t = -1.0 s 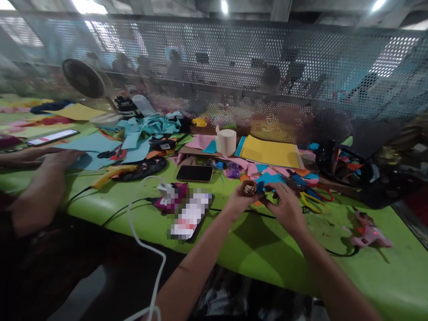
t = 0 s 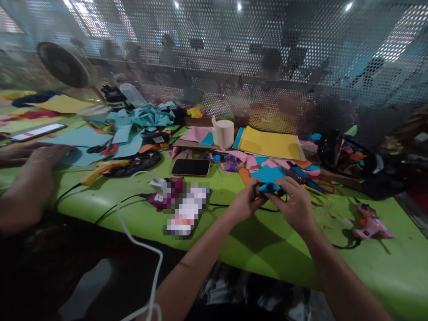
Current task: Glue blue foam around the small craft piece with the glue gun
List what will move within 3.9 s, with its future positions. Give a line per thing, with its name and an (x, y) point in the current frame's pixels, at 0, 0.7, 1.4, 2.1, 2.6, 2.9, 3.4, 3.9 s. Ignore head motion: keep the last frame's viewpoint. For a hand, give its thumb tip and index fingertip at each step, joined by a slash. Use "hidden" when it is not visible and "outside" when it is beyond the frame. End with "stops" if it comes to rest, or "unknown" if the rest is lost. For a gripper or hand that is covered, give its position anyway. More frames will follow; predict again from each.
left hand: (269, 200)/(263, 191) (270, 193)/(269, 185) (264, 186)/(264, 193) (263, 188)/(266, 189) (266, 189)/(267, 189) (265, 192)/(266, 185) stops
right hand: (267, 191)/(269, 192) (271, 189)/(272, 194) (266, 193)/(263, 193) (269, 192)/(265, 189) (269, 193)/(267, 195) (270, 193)/(268, 194) (270, 193)/(267, 194) (273, 189)/(269, 183)

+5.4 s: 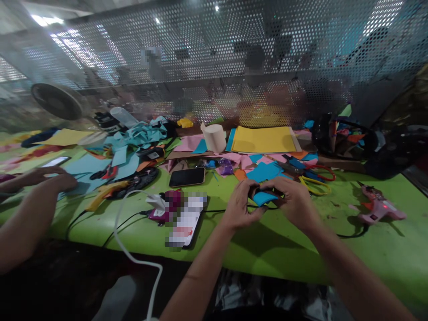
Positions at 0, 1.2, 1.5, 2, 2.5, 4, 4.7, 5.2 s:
left hand: (264, 207)/(259, 188) (267, 212)/(262, 196) (268, 208)/(261, 192) (260, 197)/(261, 193) (272, 213)/(262, 191) (267, 205)/(264, 192) (266, 207)/(266, 189) (265, 202)/(265, 190)
right hand: (267, 192)/(260, 190) (266, 194)/(261, 191) (269, 194)/(263, 194) (275, 194)/(267, 194) (276, 194)/(267, 194) stops

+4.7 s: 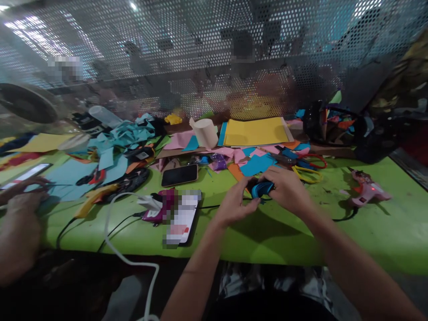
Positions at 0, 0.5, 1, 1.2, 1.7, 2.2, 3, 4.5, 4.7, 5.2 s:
left hand: (259, 199)/(259, 182) (259, 194)/(258, 182) (257, 189)/(258, 186) (256, 186)/(259, 184) (252, 186)/(256, 174) (261, 192)/(257, 178) (260, 196)/(258, 177) (253, 196)/(256, 179) (251, 196)/(258, 179) (251, 193)/(256, 176)
right hand: (272, 187)/(261, 186) (272, 186)/(262, 185) (270, 185)/(264, 186) (269, 184)/(265, 186) (266, 184)/(265, 188) (268, 183)/(264, 183) (268, 182)/(265, 183) stops

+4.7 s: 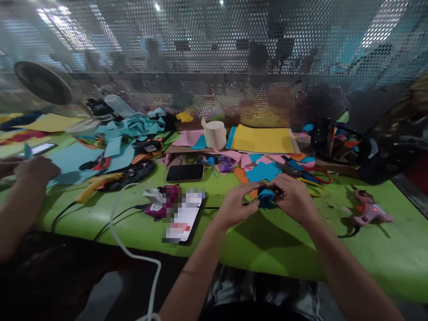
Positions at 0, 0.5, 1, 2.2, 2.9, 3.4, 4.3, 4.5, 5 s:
small brown craft piece: (259, 192) (259, 190) hidden hidden hidden hidden hidden hidden (243, 182)
folded blue foam piece: (266, 197) (268, 195) (266, 195) (266, 194) (268, 194) (267, 189) (266, 189) (266, 187) (270, 193)
left hand: (257, 202)/(265, 186) (258, 198)/(265, 182) (259, 195)/(269, 179) (254, 195)/(265, 181) (266, 204)/(268, 179) (262, 196)/(266, 175) (252, 185)/(258, 172) (251, 184)/(256, 171) (250, 193)/(248, 178)
right hand: (271, 190)/(268, 191) (273, 189)/(269, 189) (272, 187)/(270, 189) (275, 189)/(268, 189) (279, 190)/(270, 187) (279, 189)/(265, 183) (274, 189)/(263, 187) (276, 187)/(265, 181) (280, 189)/(266, 185)

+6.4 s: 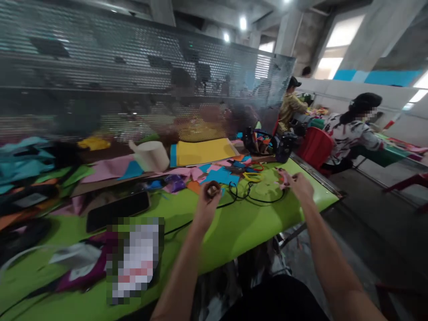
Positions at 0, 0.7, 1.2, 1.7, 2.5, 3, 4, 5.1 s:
pink glue gun: (286, 179) (291, 174) (269, 167) (261, 174) (248, 182) (244, 186) stops
right hand: (286, 174)/(290, 178) (289, 176)/(296, 174) (269, 179)/(268, 175) (255, 183)/(249, 177) (241, 193)/(240, 192) (237, 195)/(234, 192) (236, 194)/(243, 195) (238, 192)/(248, 193)

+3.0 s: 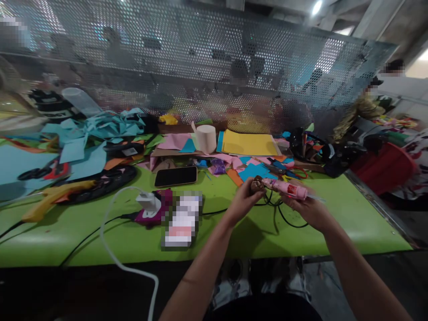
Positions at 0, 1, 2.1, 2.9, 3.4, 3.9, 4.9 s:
left hand: (267, 191)/(262, 186) (266, 191)/(262, 185) (261, 189)/(257, 185) (257, 189)/(257, 184) (256, 189)/(257, 183) (254, 187)/(255, 181) (254, 186)/(255, 180)
right hand: (280, 196)/(276, 192) (279, 195)/(285, 198) (282, 194)/(292, 199) (282, 194)/(293, 200) stops

